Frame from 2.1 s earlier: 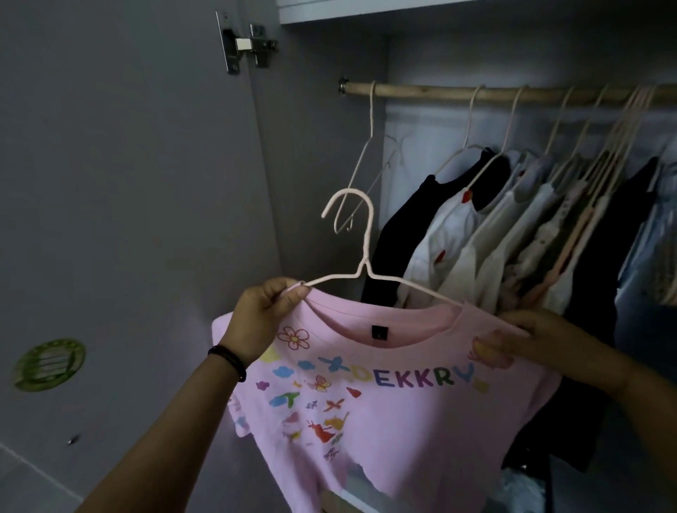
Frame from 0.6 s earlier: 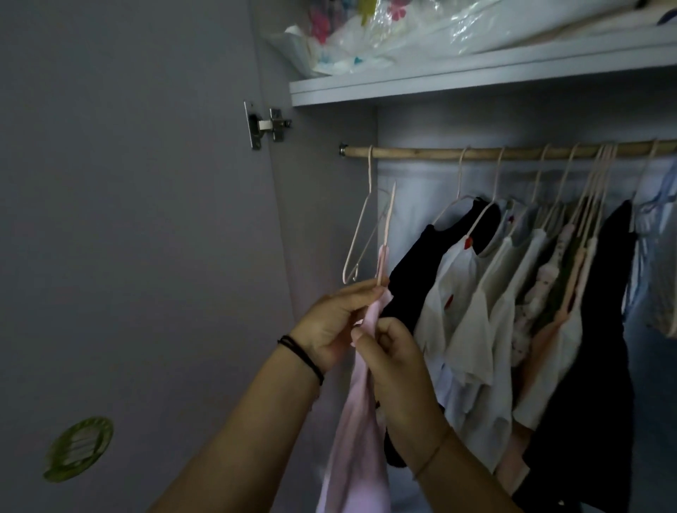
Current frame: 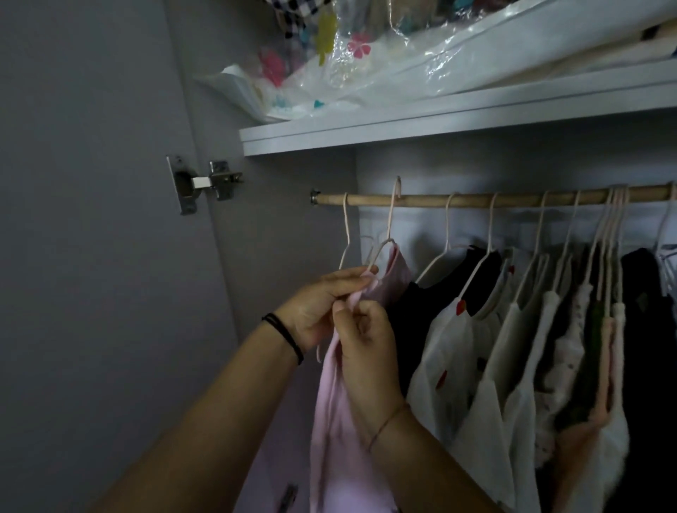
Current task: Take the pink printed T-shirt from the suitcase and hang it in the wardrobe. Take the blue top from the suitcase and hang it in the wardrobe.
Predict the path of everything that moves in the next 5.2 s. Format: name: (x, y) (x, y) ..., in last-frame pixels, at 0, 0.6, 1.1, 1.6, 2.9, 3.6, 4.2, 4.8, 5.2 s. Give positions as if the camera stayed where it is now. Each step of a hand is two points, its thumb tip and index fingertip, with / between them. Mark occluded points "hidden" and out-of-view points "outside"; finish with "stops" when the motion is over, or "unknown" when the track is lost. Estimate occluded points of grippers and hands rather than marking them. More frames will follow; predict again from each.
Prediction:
pink printed T-shirt: (344, 423) (372, 391) (424, 424) (528, 433) outside stops
pale pink hanger: (388, 240) (421, 241) (478, 253) (537, 257) hidden hidden hidden hidden hidden
left hand: (371, 284)/(382, 272) (400, 282)/(408, 275) (469, 300)/(478, 286) (549, 311)/(544, 294) outside unknown
right hand: (336, 298)/(335, 312) (367, 297)/(365, 306) (447, 322)/(440, 336) (547, 337)/(533, 355) outside unknown

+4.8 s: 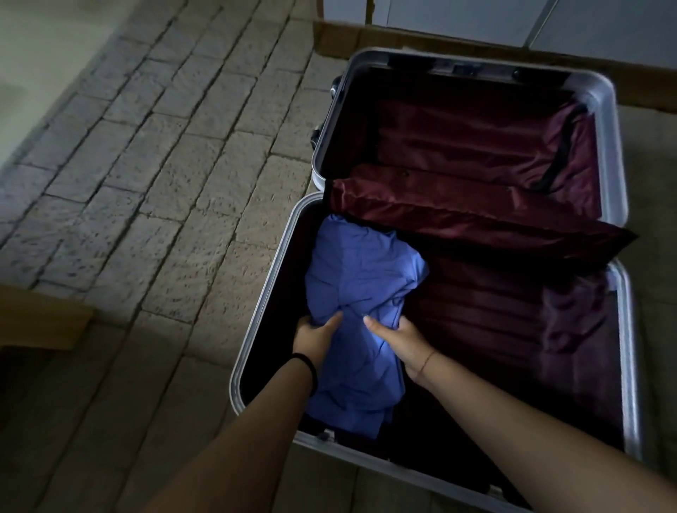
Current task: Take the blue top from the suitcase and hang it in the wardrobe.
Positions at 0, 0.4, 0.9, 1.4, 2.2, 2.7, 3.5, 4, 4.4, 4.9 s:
blue short-sleeved top: (358, 317) (399, 342) hidden hidden hidden hidden hidden hidden hidden hidden
left hand: (349, 310)/(331, 321) (354, 297)/(358, 301) unknown
right hand: (362, 320)/(364, 312) (396, 299)/(389, 294) unknown

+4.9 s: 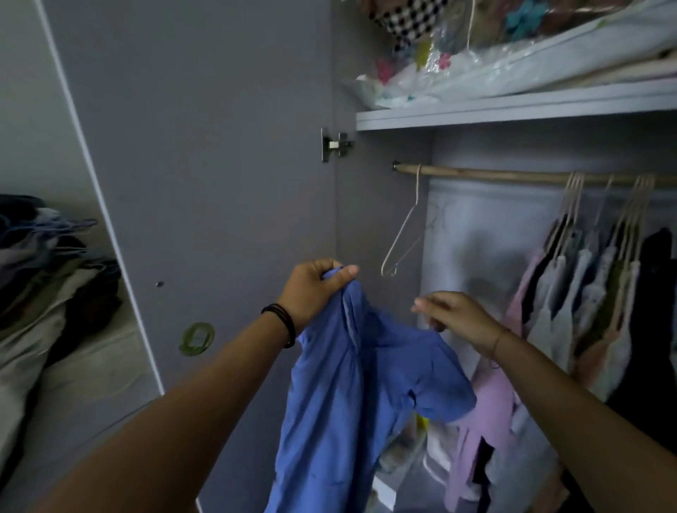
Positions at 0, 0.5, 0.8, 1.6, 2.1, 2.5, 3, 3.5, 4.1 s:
blue short-sleeved top: (349, 397) (380, 320) (383, 308) (374, 364) (361, 452) (398, 450) (396, 419) (398, 417) (411, 451)
pale pink hanger: (416, 205) (418, 203) (421, 200) (461, 234) (532, 265) (578, 281) (553, 289) (518, 313) (521, 333)
left hand: (355, 266)/(343, 288) (372, 234)/(357, 251) (371, 234)/(359, 251) (370, 270)/(351, 282) (380, 308)/(347, 319) (405, 307)/(371, 318) (390, 292)/(367, 310) (389, 277)/(368, 299) (340, 304)/(328, 314)
right hand: (415, 301)/(415, 314) (412, 211)/(410, 220) (412, 204)/(412, 201) (455, 224)/(442, 250) (534, 252)/(506, 256) (568, 259)/(546, 272) (539, 277)/(540, 301) (499, 300)/(502, 327) (498, 321)/(465, 323)

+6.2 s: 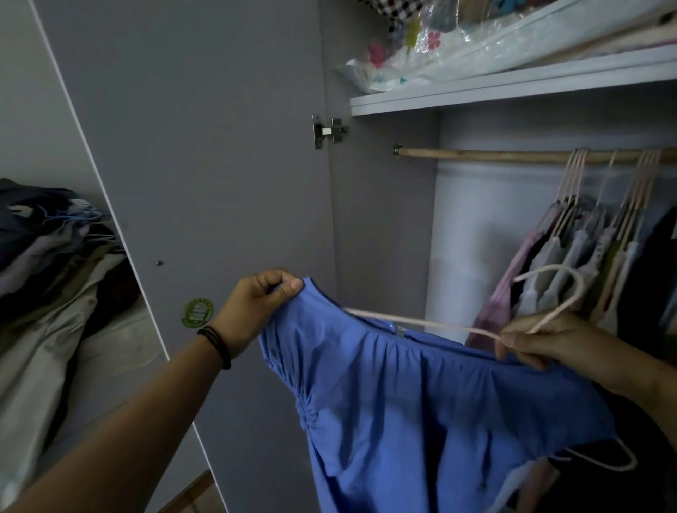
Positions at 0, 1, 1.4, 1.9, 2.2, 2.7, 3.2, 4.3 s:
blue short-sleeved top: hidden (414, 422) (407, 422) (384, 407) (390, 403) (393, 412) (399, 434) (434, 425)
pale pink hanger: hidden (463, 286) (445, 283) (424, 264) (414, 255) (451, 273) (446, 292) (493, 280)

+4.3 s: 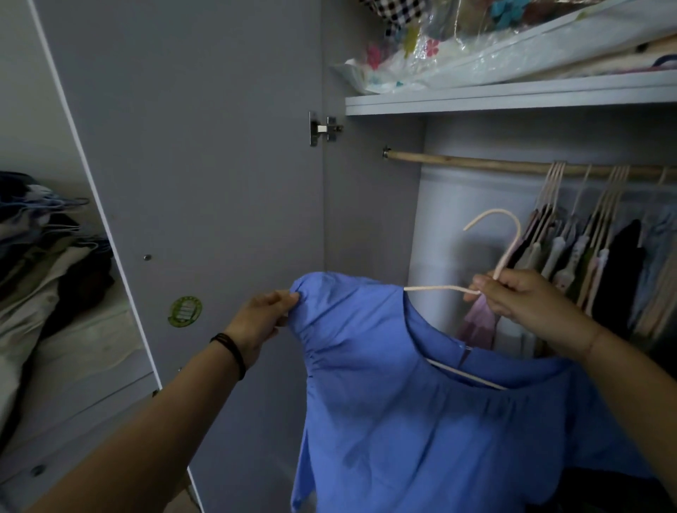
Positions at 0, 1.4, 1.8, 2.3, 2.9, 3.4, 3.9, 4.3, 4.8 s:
blue short-sleeved top: (434, 423) (382, 399) (404, 379) (406, 392) (406, 376) (427, 314) (460, 282) (462, 294) (448, 300)
pale pink hanger: (491, 282) (382, 268) (392, 242) (386, 250) (407, 243) (451, 202) (491, 180) (497, 203) (497, 203)
left hand: (301, 292)/(306, 301) (301, 287)/(302, 296) (311, 270)/(316, 278) (409, 282)/(414, 293) (428, 274)/(438, 274) (465, 220)/(470, 230) (496, 200)/(505, 202) (494, 222)/(500, 221) (455, 233)/(456, 232)
right hand: (474, 276)/(464, 298) (524, 309)/(523, 313) (500, 294)/(484, 288) (461, 315)/(460, 333) (444, 346)/(435, 356) (464, 253)/(452, 273) (491, 223)/(481, 241) (475, 241)/(477, 250) (453, 249)/(464, 236)

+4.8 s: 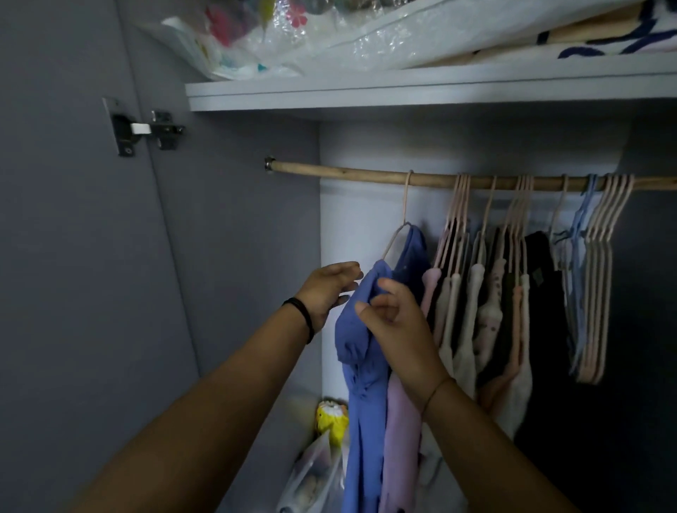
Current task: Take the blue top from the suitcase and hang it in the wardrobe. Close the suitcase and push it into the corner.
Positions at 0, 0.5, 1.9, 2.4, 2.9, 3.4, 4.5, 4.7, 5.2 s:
left hand: (359, 270)/(361, 268) (193, 409)/(196, 382) unknown
right hand: (358, 302)/(370, 280) (243, 405)/(274, 362) unknown

